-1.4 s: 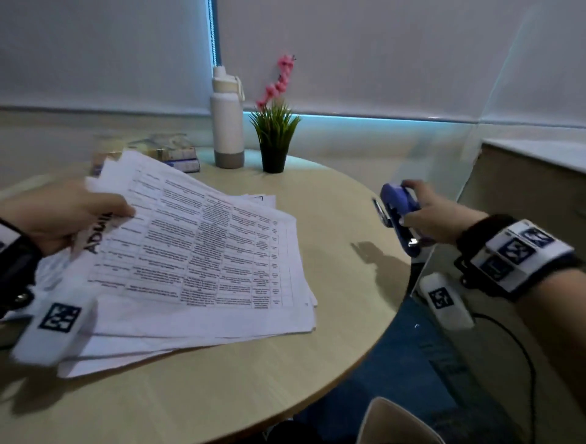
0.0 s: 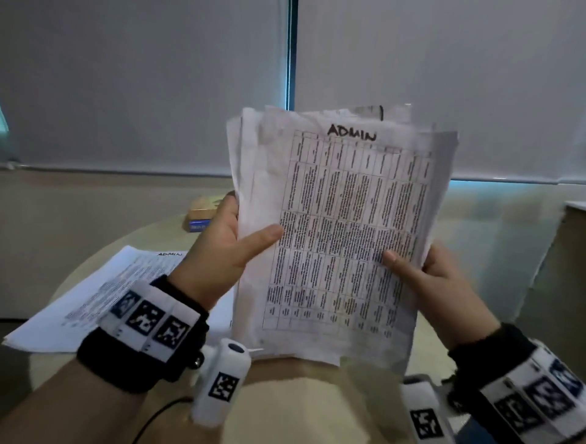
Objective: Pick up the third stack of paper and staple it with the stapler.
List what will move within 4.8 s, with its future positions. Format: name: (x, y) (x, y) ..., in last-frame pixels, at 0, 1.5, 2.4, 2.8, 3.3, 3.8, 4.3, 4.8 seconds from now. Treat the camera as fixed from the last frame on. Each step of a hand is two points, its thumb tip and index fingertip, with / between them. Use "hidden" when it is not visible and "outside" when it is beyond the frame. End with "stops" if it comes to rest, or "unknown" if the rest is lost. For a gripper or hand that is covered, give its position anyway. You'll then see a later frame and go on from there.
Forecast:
paper stack marked ADMIN: (337, 236) (328, 272) (333, 270) (350, 274) (350, 272) (349, 273) (348, 273) (284, 273)
left hand: (288, 229)/(270, 195) (273, 178)/(260, 159) (278, 200)/(289, 198) (301, 192)/(303, 208) (282, 182)/(283, 160) (276, 173)/(279, 189) (279, 179)/(275, 191) (229, 194)/(239, 197)
right hand: (386, 255)/(378, 234) (401, 189)/(425, 159) (392, 199)/(432, 154) (294, 171)/(277, 120) (323, 158)/(311, 162) (303, 162)/(270, 144) (304, 160)/(274, 149) (423, 236)/(431, 230)

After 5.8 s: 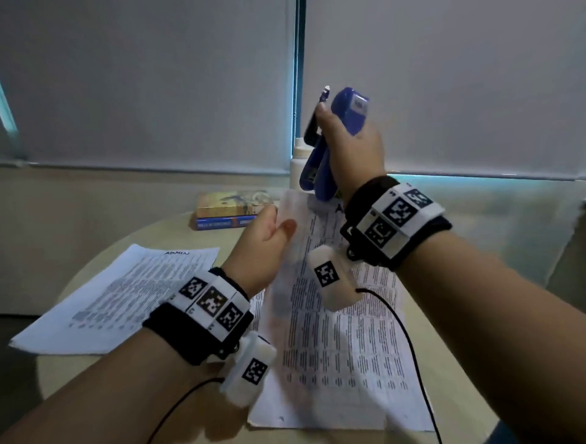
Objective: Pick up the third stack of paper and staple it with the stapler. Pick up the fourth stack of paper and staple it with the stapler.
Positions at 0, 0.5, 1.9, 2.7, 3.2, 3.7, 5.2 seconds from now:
paper stack marked ADMIN: (341, 316) (345, 330) (270, 297) (329, 271) hidden hidden (137, 278)
blue stapler: (334, 142) (309, 157) (444, 294) (457, 316) stops
left hand: (300, 211)/(295, 218) (298, 215)/(301, 221) (230, 229)/(245, 227) (270, 224)/(268, 209) unknown
right hand: (319, 106)/(320, 124) (291, 114)/(291, 144) (432, 299)/(449, 296) (377, 303)/(370, 282) unknown

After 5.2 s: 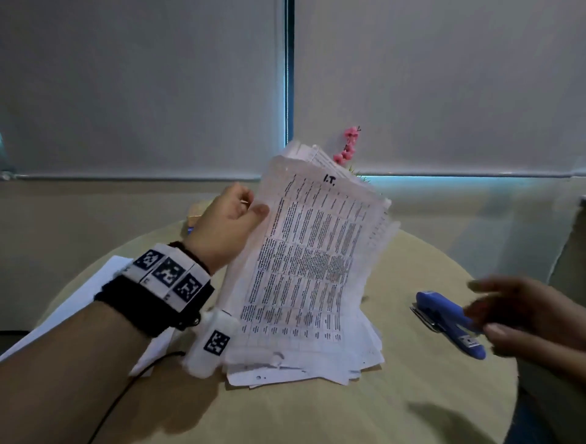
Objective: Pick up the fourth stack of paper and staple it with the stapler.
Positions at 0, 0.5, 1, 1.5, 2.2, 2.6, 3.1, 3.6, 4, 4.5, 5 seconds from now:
paper stack marked I.T.: hidden (349, 287) (342, 300) (366, 310) (366, 314) (366, 314) (365, 315) (372, 317) (344, 279) (355, 314) (371, 326)
blue stapler: (449, 322) (449, 322) (451, 324) (435, 216) (374, 228) (358, 223) (356, 225) (372, 217) (441, 260) (436, 262) (406, 231)

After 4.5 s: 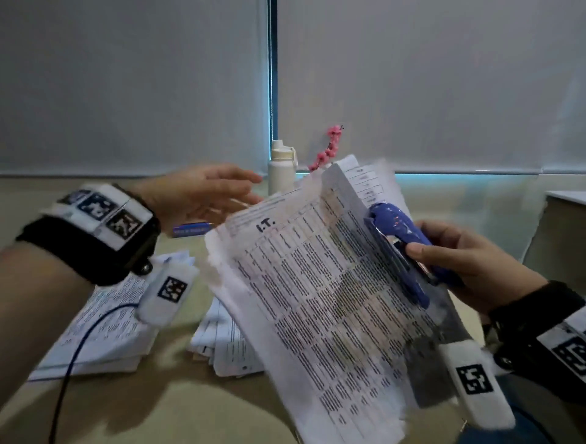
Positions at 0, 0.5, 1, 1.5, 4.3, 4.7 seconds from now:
paper stack marked I.T.: (334, 302) (349, 314) (347, 320) (337, 322) hidden hidden
blue stapler: (407, 252) (380, 224) (364, 220) (356, 230) hidden hidden
left hand: (260, 197)/(270, 183) (327, 212)/(318, 226) (340, 205)/(323, 225) (319, 256)/(314, 241) unknown
right hand: (421, 255)/(388, 242) (382, 239)/(381, 208) (368, 243)/(365, 198) (358, 248)/(353, 206) unknown

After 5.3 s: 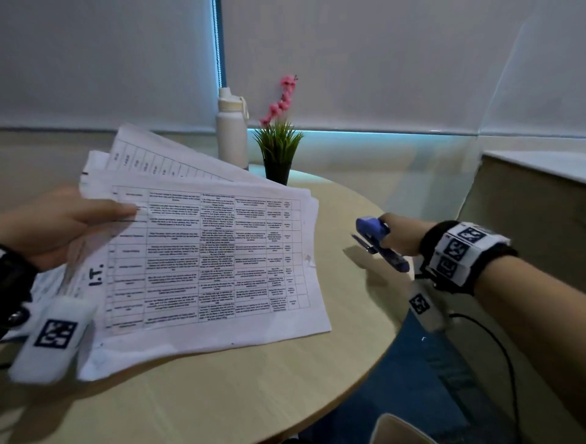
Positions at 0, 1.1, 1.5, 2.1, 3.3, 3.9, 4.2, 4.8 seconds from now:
paper stack marked I.T.: (201, 261) (257, 198) (254, 227) (259, 217) (290, 240) (305, 210) (307, 206) (302, 201)
blue stapler: (380, 243) hidden hidden hidden (390, 254) stops
left hand: (132, 208)/(142, 196) (189, 158)/(191, 139) (155, 130)/(168, 123) (197, 128)/(146, 58) (244, 168)/(246, 161) (253, 158)/(248, 120) (250, 121)/(240, 65) (249, 82)/(241, 76)
right hand: (383, 242)/(381, 236) (324, 194)/(308, 184) (363, 155)/(331, 160) (311, 170)/(313, 158) (346, 172)/(344, 159) (358, 176)/(355, 154) (364, 149)/(383, 118) (375, 107)/(397, 79)

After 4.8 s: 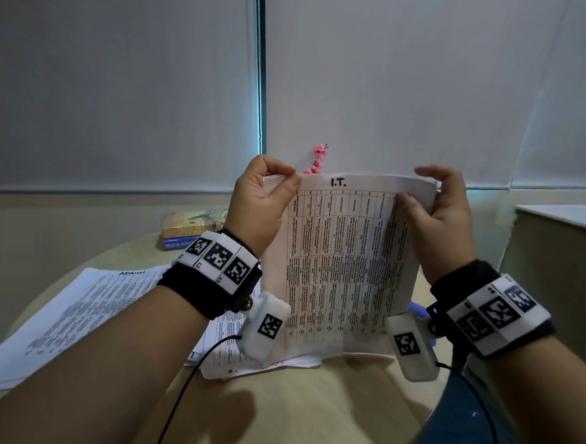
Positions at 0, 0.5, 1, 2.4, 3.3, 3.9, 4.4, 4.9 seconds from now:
paper stack marked I.T.: (341, 270) (341, 300) (319, 343) (338, 382) (267, 348) (302, 305) hidden hidden
blue stapler: (421, 316) (409, 315) (403, 315) (334, 236) (397, 310) stops
left hand: (298, 177)/(293, 175) (294, 239)/(301, 235) (291, 285)/(296, 284) (320, 293)/(324, 293) (240, 283)/(248, 281) (249, 250)/(262, 242) unknown
right hand: (400, 192)/(418, 174) (390, 218)/(392, 211) (394, 318)/(410, 317) (326, 199)/(327, 222) (385, 312)/(400, 306) (343, 313)/(335, 292) unknown

